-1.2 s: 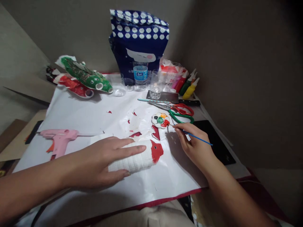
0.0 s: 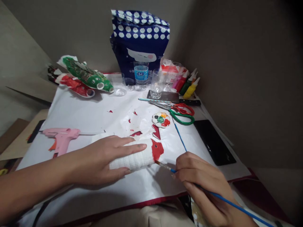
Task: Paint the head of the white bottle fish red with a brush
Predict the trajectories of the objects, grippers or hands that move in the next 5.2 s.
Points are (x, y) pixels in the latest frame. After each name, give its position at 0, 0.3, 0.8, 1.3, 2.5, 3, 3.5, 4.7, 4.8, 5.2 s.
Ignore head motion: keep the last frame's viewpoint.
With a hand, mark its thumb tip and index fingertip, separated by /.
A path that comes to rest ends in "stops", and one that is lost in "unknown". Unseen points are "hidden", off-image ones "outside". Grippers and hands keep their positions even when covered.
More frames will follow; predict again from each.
white bottle fish with red head: (130, 159) (130, 159) (130, 159) (130, 158) (131, 159) (130, 158) (130, 158) (127, 166) stops
long blue paintbrush: (208, 192) (211, 191) (211, 191) (211, 190) (211, 189) (212, 188) (212, 182) (213, 142) (221, 156) (216, 185)
left hand: (124, 166)/(145, 147) (125, 166)/(147, 147) (125, 167)/(146, 146) (125, 166)/(146, 147) (124, 167)/(146, 146) (125, 168)/(147, 144) (126, 169)/(145, 141) (118, 172)/(142, 154) (121, 172)/(143, 154) (125, 175)/(143, 149)
right hand: (186, 183)/(175, 186) (186, 180)/(174, 181) (186, 181)/(173, 185) (186, 179)/(173, 182) (184, 177)/(173, 178) (186, 177)/(174, 180) (182, 171)/(171, 174) (191, 135)/(185, 131) (196, 147)/(190, 144) (192, 178)/(184, 180)

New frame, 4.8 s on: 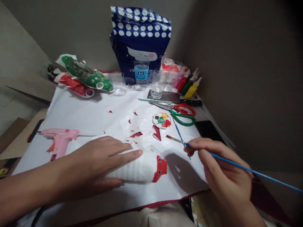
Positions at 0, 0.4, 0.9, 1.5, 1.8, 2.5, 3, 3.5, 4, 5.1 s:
white bottle fish with red head: (127, 168) (127, 168) (127, 167) (127, 168) (127, 168) (124, 163) (125, 160) (126, 161) (125, 161) (126, 165)
long blue paintbrush: (225, 160) (220, 191) (219, 197) (212, 204) (211, 207) (199, 134) (193, 132) (218, 190) (210, 192) (177, 171)
left hand: (120, 175)/(143, 157) (124, 178)/(143, 151) (126, 178)/(143, 151) (126, 180)/(143, 152) (126, 181)/(143, 153) (121, 171)/(135, 150) (122, 167)/(140, 147) (124, 167)/(141, 148) (125, 169)/(142, 148) (127, 176)/(140, 148)
right hand: (198, 150)/(192, 147) (195, 183)/(187, 185) (193, 183)/(183, 186) (190, 191)/(181, 199) (189, 199)/(180, 202) (182, 128)/(178, 127) (178, 127)/(175, 126) (189, 178)/(177, 179) (187, 181)/(174, 182) (173, 181)/(156, 172)

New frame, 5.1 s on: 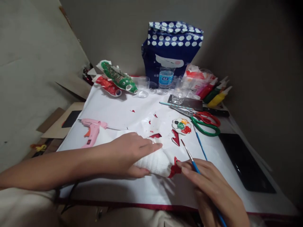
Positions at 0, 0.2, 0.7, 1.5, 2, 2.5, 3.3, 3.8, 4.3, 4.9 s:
long blue paintbrush: (201, 177) (201, 176) (206, 175) (229, 215) (232, 215) (251, 211) (217, 140) (255, 206) (241, 194) (242, 192)
right hand: (195, 186)/(180, 172) (199, 190)/(183, 178) (205, 198)/(189, 176) (205, 195)/(194, 198) (207, 195)/(195, 195) (210, 182)/(201, 187) (199, 133)/(195, 134) (212, 184)/(201, 185) (203, 175)/(196, 177) (204, 176)/(197, 178)

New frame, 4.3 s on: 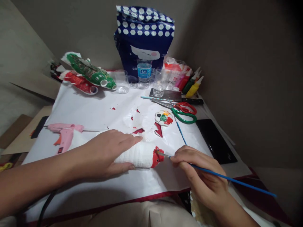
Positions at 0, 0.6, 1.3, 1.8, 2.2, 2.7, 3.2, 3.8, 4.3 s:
long blue paintbrush: (209, 172) (210, 170) (200, 150) (197, 146) (212, 182) (212, 176) (216, 139) (192, 127) (202, 128)
right hand: (180, 162)/(173, 166) (181, 163)/(174, 166) (184, 146)/(176, 154) (179, 140)/(173, 146) (181, 172)/(171, 172) (184, 167)/(174, 167) (189, 131)/(184, 131) (178, 124)/(175, 123) (184, 123)/(180, 122)

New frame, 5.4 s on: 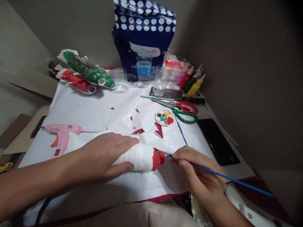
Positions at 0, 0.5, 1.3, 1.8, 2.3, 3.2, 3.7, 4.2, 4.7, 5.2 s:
long blue paintbrush: (207, 170) (207, 165) (210, 174) (205, 168) (211, 177) (217, 195) (210, 201) (213, 196) (214, 176) (216, 138)
right hand: (179, 160)/(173, 161) (181, 156)/(175, 158) (180, 164)/(173, 165) (179, 160)/(172, 161) (180, 168)/(174, 169) (182, 183)/(174, 187) (185, 194)/(173, 192) (185, 183)/(174, 182) (186, 167)/(179, 165) (192, 131)/(188, 131)

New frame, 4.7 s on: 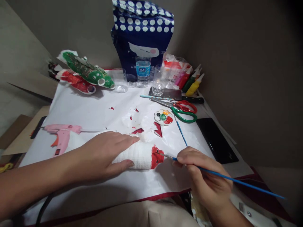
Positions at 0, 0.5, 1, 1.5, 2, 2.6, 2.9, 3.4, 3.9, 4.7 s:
white bottle fish with red head: (127, 153) (126, 154) (124, 158) (120, 163) stops
long blue paintbrush: (212, 173) (214, 137) (195, 127) (196, 126) (209, 158) (201, 156) (202, 157) (203, 157) (205, 161) (210, 171)
left hand: (129, 161)/(140, 142) (130, 164)/(140, 144) (128, 168)/(137, 147) (128, 178)/(135, 152) (129, 175)/(136, 152) (126, 176)/(134, 150) (126, 175)/(133, 150) (126, 176)/(134, 150) (127, 176)/(134, 150) (128, 174)/(139, 151)
right hand: (184, 165)/(178, 163) (191, 130)/(186, 130) (179, 125)/(177, 123) (181, 123)/(178, 123) (188, 155)/(183, 159) (183, 153)/(178, 157) (183, 153)/(177, 159) (183, 153)/(177, 156) (183, 156)/(176, 159) (185, 166)/(177, 166)

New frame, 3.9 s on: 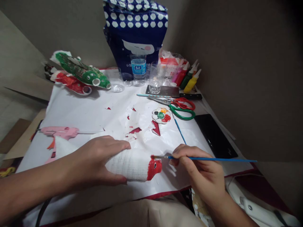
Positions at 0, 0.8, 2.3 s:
long blue paintbrush: (201, 159) (207, 169) (197, 153)
right hand: (179, 155)/(172, 158) (181, 164)/(173, 165) (179, 150)/(173, 155)

